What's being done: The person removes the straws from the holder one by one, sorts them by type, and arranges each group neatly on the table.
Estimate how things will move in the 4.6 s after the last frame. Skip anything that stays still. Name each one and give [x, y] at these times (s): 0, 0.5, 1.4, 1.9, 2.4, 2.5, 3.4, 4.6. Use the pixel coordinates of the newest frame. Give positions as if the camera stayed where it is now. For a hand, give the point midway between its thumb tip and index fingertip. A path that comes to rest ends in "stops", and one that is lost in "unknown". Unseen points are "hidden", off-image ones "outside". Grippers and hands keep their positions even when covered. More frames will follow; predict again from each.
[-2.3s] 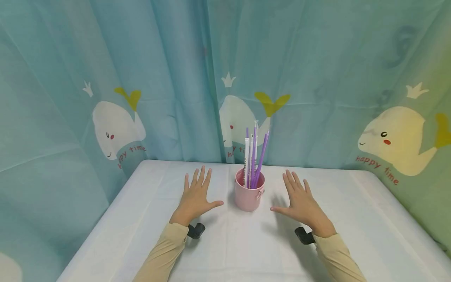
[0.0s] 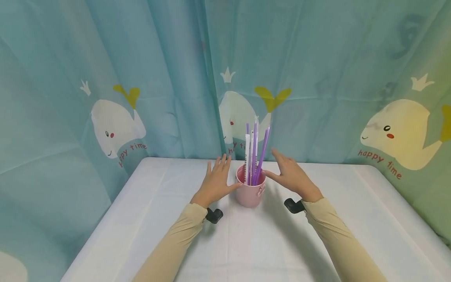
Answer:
purple wrapped straw: [261, 160] [261, 160] [260, 160] [260, 159] [269, 150] [270, 147] [308, 131] [329, 178]
left hand: [236, 170] [237, 168] [240, 174] [240, 175] [240, 175] [240, 175] [242, 178] [242, 178]
right hand: [268, 161] [263, 154] [260, 164] [261, 165] [266, 157] [267, 156] [305, 140] [329, 180]

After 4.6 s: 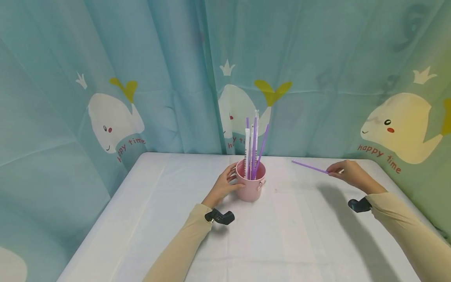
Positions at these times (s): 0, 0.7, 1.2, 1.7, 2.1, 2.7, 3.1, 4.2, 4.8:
purple wrapped straw: [330, 173] [318, 183] stops
purple wrapped straw: [261, 154] [261, 154] [261, 154] [261, 154] [261, 154] [261, 154] [261, 154] [262, 155] [266, 144]
right hand: [329, 175] [318, 184] [315, 186] [319, 185] [320, 179] [310, 149] [290, 145] [261, 156] [263, 152]

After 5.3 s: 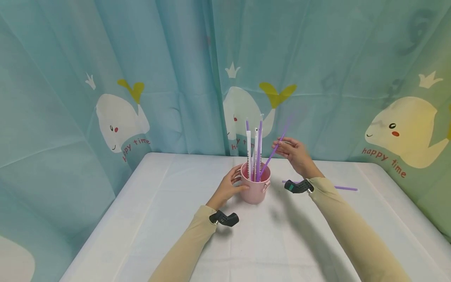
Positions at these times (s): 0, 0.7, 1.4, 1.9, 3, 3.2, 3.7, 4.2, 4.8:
purple wrapped straw: [277, 146] [313, 136] [342, 152] [347, 171] [318, 190] stops
right hand: [278, 142] [319, 129] [343, 148] [341, 163] [312, 191] [311, 193] [310, 194] [312, 191] [321, 170]

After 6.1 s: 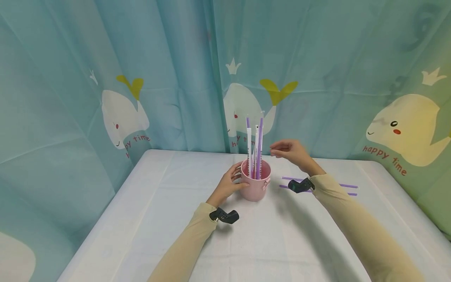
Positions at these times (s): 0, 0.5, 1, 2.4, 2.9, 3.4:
purple wrapped straw: [259, 150] [259, 150] [257, 150] [266, 144] [276, 133] [296, 120]
right hand: [271, 151] [262, 153] [257, 155] [264, 147] [274, 134] [293, 119]

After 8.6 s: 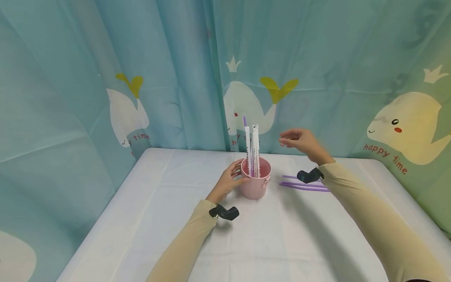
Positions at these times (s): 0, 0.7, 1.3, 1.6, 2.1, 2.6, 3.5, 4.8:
white paper-wrapped straw: [257, 154] [257, 154] [257, 154] [259, 151] [265, 144] [279, 128] [321, 129] [329, 187]
right hand: [280, 139] [261, 151] [258, 158] [258, 155] [265, 144] [278, 127] [318, 135] [325, 186]

